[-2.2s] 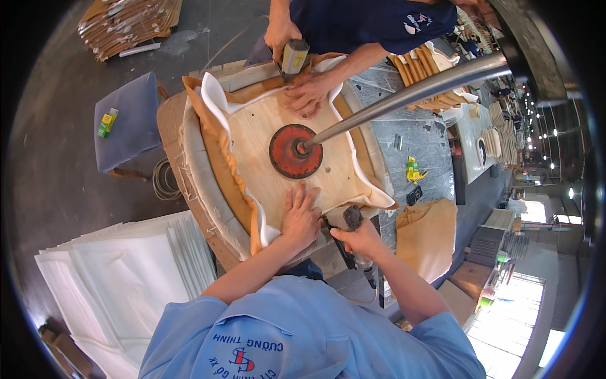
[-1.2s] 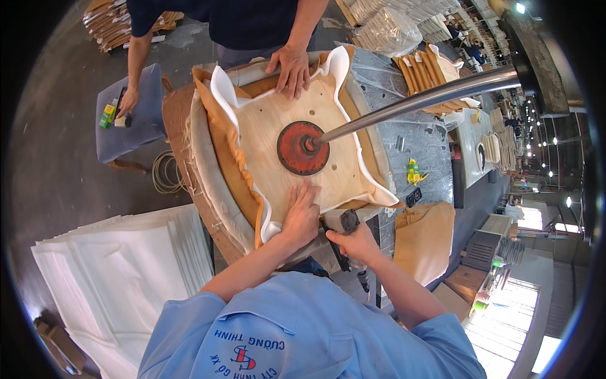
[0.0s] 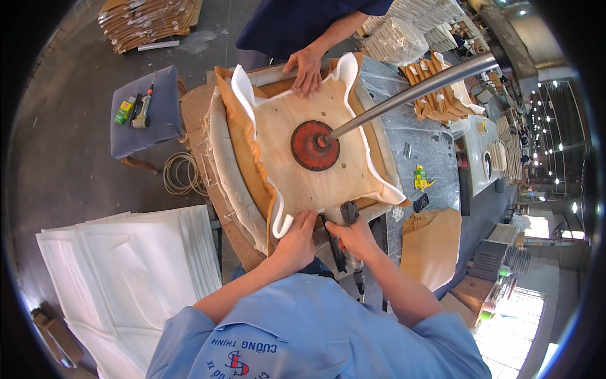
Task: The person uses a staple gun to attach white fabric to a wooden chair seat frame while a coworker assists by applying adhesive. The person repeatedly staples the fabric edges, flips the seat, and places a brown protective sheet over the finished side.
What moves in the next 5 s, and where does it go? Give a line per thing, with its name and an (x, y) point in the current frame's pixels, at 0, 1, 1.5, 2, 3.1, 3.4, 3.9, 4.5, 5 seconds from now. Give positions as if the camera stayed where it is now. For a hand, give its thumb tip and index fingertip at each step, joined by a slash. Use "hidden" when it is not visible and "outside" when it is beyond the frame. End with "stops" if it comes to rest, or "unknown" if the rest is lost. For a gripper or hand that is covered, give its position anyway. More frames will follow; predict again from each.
grey pneumatic staple gun: (346, 222) (400, 215) (396, 198) (397, 197) (401, 205) stops
tan upholstered chair seat: (308, 152) (306, 152) (310, 151) (330, 110) stops
tan leather cover sheet: (432, 246) (432, 246) (432, 246) (432, 246) (434, 250) (433, 242) (433, 243) (442, 239) (447, 237)
padded swivel seat mould: (225, 180) (332, 141) (313, 147) (304, 145) (294, 159) (294, 160) (315, 154) (307, 173) (307, 173)
left hand: (309, 240)/(313, 211) (322, 246)/(327, 223) (314, 249)/(319, 223) (312, 249)/(315, 220) (341, 242)/(351, 215) (348, 240)/(352, 213) (367, 221)/(372, 198) (373, 225)/(380, 205) (372, 225)/(374, 208)
right hand: (326, 224)/(332, 230) (394, 212)/(396, 213) (392, 193)/(393, 194) (394, 194)/(395, 199) (400, 238)/(397, 235) (402, 239)/(400, 237) (426, 261)/(426, 257) (447, 251)/(445, 250) (491, 249)/(493, 249)

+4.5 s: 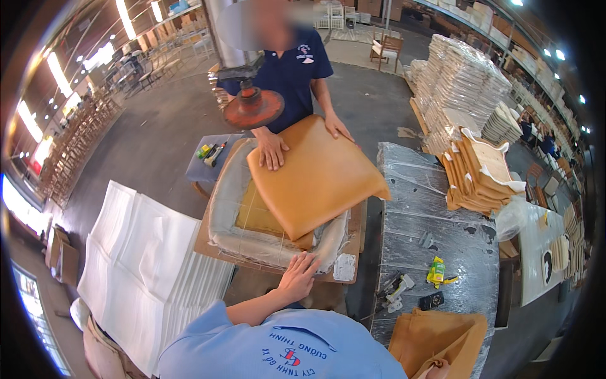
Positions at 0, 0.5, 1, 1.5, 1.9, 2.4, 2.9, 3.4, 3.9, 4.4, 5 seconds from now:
tan leather cover sheet: (443, 343) (448, 340) (476, 312) (400, 296) (404, 285) (425, 273) (443, 285) (439, 294) (440, 314) (442, 310) (375, 240)
left hand: (311, 278)/(319, 259) (309, 277)/(313, 260) (301, 274)/(305, 260) (286, 276)/(294, 263) (287, 276)/(295, 263) (317, 279)/(327, 261) (318, 272)/(322, 254) (316, 274)/(321, 255) (324, 266)/(322, 238) (302, 274)/(307, 247) (262, 280)/(264, 257)
right hand: (435, 354)/(433, 353) (493, 352)/(497, 351) (535, 344)/(542, 340) (455, 288)/(470, 274) (459, 278)/(465, 271) (486, 270)/(490, 271) (514, 290)/(512, 303) (505, 304)/(503, 313) (508, 327)/(504, 337) (511, 306)/(507, 316) (417, 204)/(431, 214)

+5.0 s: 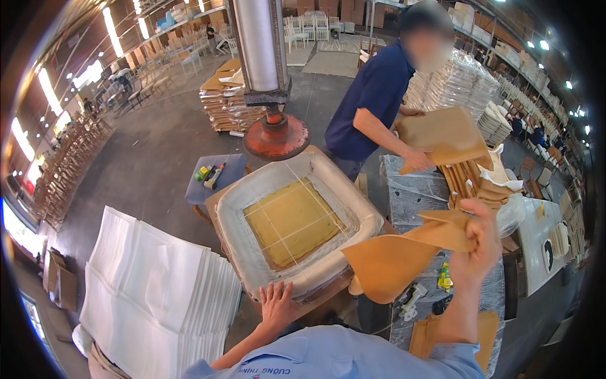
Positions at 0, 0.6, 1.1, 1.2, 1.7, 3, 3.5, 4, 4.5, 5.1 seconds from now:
tan leather cover sheet: (402, 256) (355, 246) (350, 248) (337, 240) (280, 185) (291, 225) (294, 229) (294, 232) (288, 223) (297, 223)
padded swivel seat mould: (294, 225) (286, 215) (286, 215) (286, 215) (286, 215) (286, 215) hidden hidden hidden hidden
left hand: (290, 303)/(291, 281) (296, 273)/(288, 242) (287, 229)/(293, 225) (272, 206)/(276, 205) (224, 93)/(222, 91) (231, 270)/(242, 264) (231, 286)/(244, 278) (233, 294)/(244, 280) (246, 289)/(247, 277) (214, 307)/(202, 298)
right hand: (456, 226)/(470, 234) (377, 200)/(393, 197) (423, 196)/(442, 192) (423, 189)/(439, 184) (379, 93)/(386, 90) (373, 253)/(367, 246) (372, 282)/(367, 272) (371, 287)/(368, 274) (291, 289)/(294, 280) (304, 284)/(305, 278)

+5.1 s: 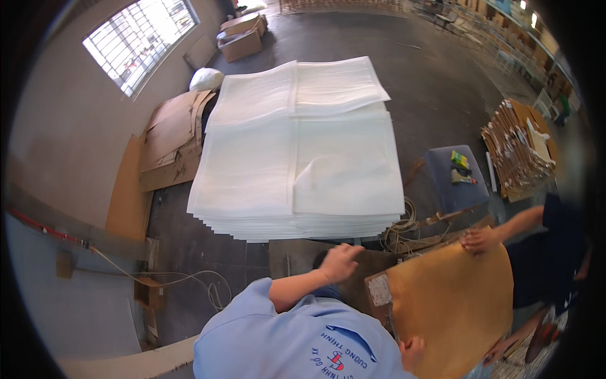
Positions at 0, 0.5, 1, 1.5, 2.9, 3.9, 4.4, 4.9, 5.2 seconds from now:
plywood seat board with white foam: (246, 169) (237, 150) (235, 145) (243, 149) (247, 107) (345, 82) (449, 194) (512, 310) (505, 339)
left hand: (356, 262)/(362, 246) (248, 195)/(251, 198) (242, 203)/(223, 182) (246, 201)/(236, 181) (237, 133)/(244, 118) (228, 21)/(232, 8) (474, 67)/(499, 54) (372, 305)/(379, 306) (436, 266)/(442, 263)
right hand: (401, 342)/(408, 343) (405, 347)/(415, 344) (406, 347)/(415, 346) (408, 347)/(417, 349) (411, 346)/(414, 345) (441, 174)/(427, 159) (396, 274)/(407, 255) (462, 335)/(461, 322) (466, 374)/(470, 351)

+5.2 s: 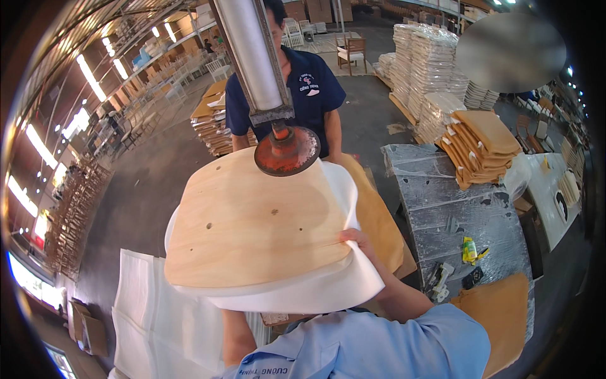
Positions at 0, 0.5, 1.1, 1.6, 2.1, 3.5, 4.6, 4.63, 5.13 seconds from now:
plywood seat board with white foam: (265, 223) (296, 197) (309, 215) (316, 228) stops
left hand: (227, 279)/(234, 269) (194, 241)/(215, 227) (245, 261)/(254, 258) (258, 267)/(260, 265) (268, 279)/(265, 267) (264, 270)/(260, 270) (265, 274)/(260, 274) stops
right hand: (339, 235)/(319, 233) (382, 191)/(366, 189) (376, 220)/(374, 211) (375, 229)/(381, 218) (373, 233)/(380, 225) (378, 236)/(391, 234) (392, 228)/(393, 227) (391, 229)/(393, 227) (389, 224)/(394, 225)

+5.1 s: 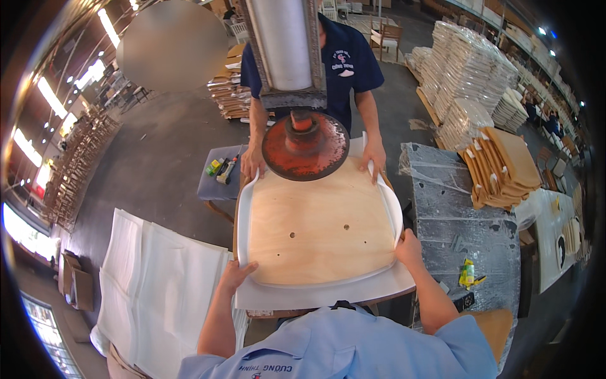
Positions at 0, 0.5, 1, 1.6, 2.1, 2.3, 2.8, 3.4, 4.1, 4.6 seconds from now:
tan leather cover sheet: hidden hidden hidden hidden hidden hidden (369, 276) (369, 276) (369, 276) (382, 279)
left hand: (259, 262)/(250, 263) (238, 264)/(240, 264) (245, 269)/(247, 271) (246, 264)/(249, 266) (240, 261)/(248, 268) (241, 261)/(248, 271) (234, 246)/(232, 256) (294, 250)/(293, 224) (295, 246)/(299, 227) (344, 308)/(348, 311)
right hand: (397, 235)/(402, 237) (399, 241)/(400, 243) (394, 244)/(397, 248) (394, 241)/(398, 247) (398, 239)/(395, 245) (401, 239)/(401, 244) (389, 247)/(396, 254) (354, 232)/(354, 226) (350, 240)/(354, 228) (393, 269)/(397, 261)

